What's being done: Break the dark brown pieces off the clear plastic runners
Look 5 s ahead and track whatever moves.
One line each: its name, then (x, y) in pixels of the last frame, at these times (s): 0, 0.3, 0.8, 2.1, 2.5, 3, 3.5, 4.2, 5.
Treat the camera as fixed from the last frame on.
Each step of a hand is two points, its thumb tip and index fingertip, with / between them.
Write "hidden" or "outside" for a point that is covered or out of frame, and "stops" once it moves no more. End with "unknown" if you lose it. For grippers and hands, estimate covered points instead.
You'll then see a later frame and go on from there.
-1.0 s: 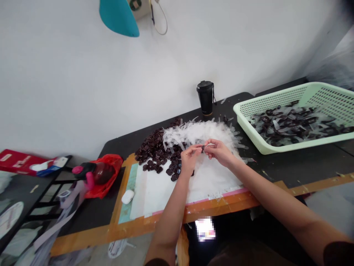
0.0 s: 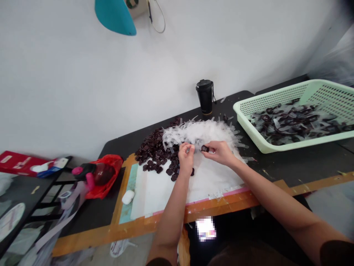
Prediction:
left hand: (191, 145)/(193, 149) (190, 153)/(189, 154) (191, 159)/(192, 157) (201, 150)/(200, 142) (200, 147)/(200, 143) (201, 149)/(197, 149) (203, 150)/(198, 145) (203, 149)/(199, 146) (201, 148)/(201, 148)
right hand: (204, 150)/(206, 150) (213, 138)/(209, 132) (204, 157)/(200, 157) (201, 150)/(200, 150) (203, 149)/(201, 150) (205, 145)/(204, 146) (205, 149)/(203, 150) (203, 146)/(202, 148) (203, 147)/(202, 144)

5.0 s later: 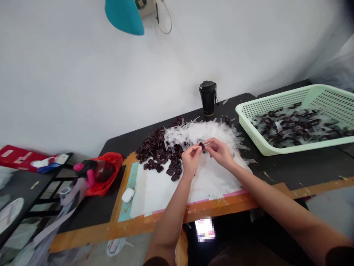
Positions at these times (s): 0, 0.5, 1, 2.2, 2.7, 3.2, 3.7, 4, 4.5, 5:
right hand: (205, 147)/(204, 144) (204, 148)/(205, 149) (205, 147)/(206, 149) (207, 143)/(207, 145) (205, 147)/(206, 151) (205, 148)/(207, 150) (206, 146)/(207, 148) (210, 142)/(209, 143) (208, 142)/(208, 146) (206, 145)/(208, 150)

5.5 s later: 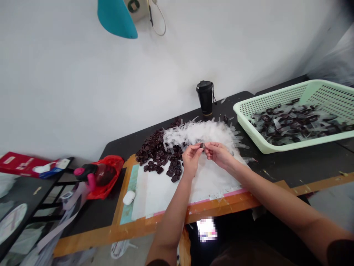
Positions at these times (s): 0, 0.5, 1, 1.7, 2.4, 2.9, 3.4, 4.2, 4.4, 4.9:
dark brown piece with clear strip: (201, 146) (202, 146) (203, 146) (202, 147) (199, 148) (202, 153) (204, 152) (207, 152) (206, 153) (204, 150)
left hand: (202, 150)/(200, 148) (203, 150)/(201, 149) (204, 150)/(202, 149) (200, 149)/(201, 151) (198, 147)/(195, 143) (208, 158)/(205, 150) (206, 157)/(208, 150) (202, 150)/(202, 152) (202, 150)/(201, 153) (204, 151)/(202, 150)
right hand: (205, 145)/(206, 149) (205, 145)/(206, 149) (204, 145)/(206, 150) (203, 149)/(201, 143) (202, 152)/(199, 144) (206, 150)/(199, 145) (207, 149)/(202, 147) (205, 155)/(205, 152) (205, 155)/(207, 154) (204, 155)/(199, 149)

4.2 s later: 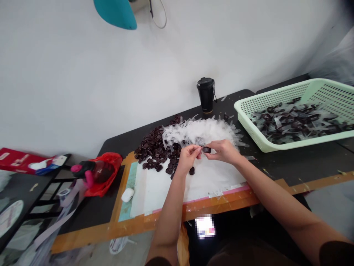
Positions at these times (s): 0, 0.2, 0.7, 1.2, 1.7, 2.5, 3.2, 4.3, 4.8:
dark brown piece with clear strip: hidden hidden hidden hidden hidden hidden (191, 155) (196, 147) (197, 147)
left hand: (202, 148)/(202, 150) (201, 148)/(201, 151) (204, 149)/(202, 148) (203, 150)/(201, 148) (204, 148)/(201, 148) (193, 156)/(194, 153) (194, 156)/(193, 157) (197, 149)/(194, 144) (199, 149)/(196, 144)
right hand: (205, 153)/(205, 150) (205, 153)/(206, 152) (203, 153)/(199, 147) (207, 151)/(199, 146) (204, 152)/(200, 152) (202, 151)/(197, 150) (205, 143)/(205, 148) (202, 148)/(202, 148) (202, 150)/(202, 151)

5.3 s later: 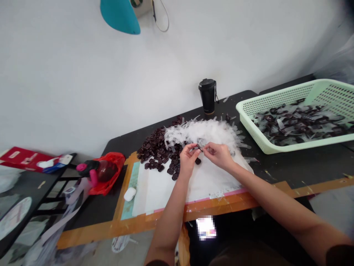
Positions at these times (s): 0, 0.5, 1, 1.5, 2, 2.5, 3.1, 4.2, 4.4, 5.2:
left hand: (201, 151)/(196, 145) (201, 150)/(196, 145) (202, 151)/(199, 146) (202, 151)/(199, 147) (201, 151)/(200, 149) (199, 153)/(200, 152) (200, 153)/(202, 153) (203, 150)/(202, 149) stops

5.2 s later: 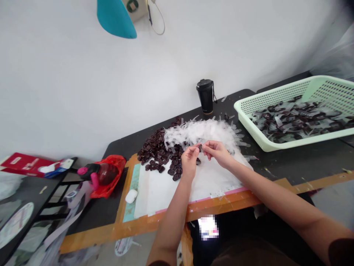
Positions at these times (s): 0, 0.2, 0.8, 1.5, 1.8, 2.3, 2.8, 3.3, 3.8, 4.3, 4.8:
dark brown piece with clear strip: (200, 148) (200, 148) (201, 147) (200, 148) (200, 149) (204, 152) (232, 116) hidden hidden hidden hidden
dark brown piece with clear strip: hidden hidden hidden hidden hidden hidden (191, 159) (192, 159) (192, 151) (194, 149) (197, 149)
left hand: (199, 150)/(199, 150) (199, 150)/(199, 149) (200, 151)/(198, 148) (198, 150)/(200, 152) (198, 150)/(199, 152) (196, 148)/(198, 156) (189, 148)/(190, 153) (194, 162)/(196, 159) (195, 152)/(192, 153) (192, 149)/(193, 146) (197, 151)/(196, 147)
right hand: (202, 147)/(204, 151) (202, 146)/(204, 150) (204, 146)/(204, 150) (202, 148)/(204, 149) (203, 148)/(202, 145) (202, 154)/(205, 155) (231, 127)/(218, 126) (205, 159)/(200, 162) (207, 160)/(204, 164) (203, 148)/(202, 147) (203, 149)/(204, 151)

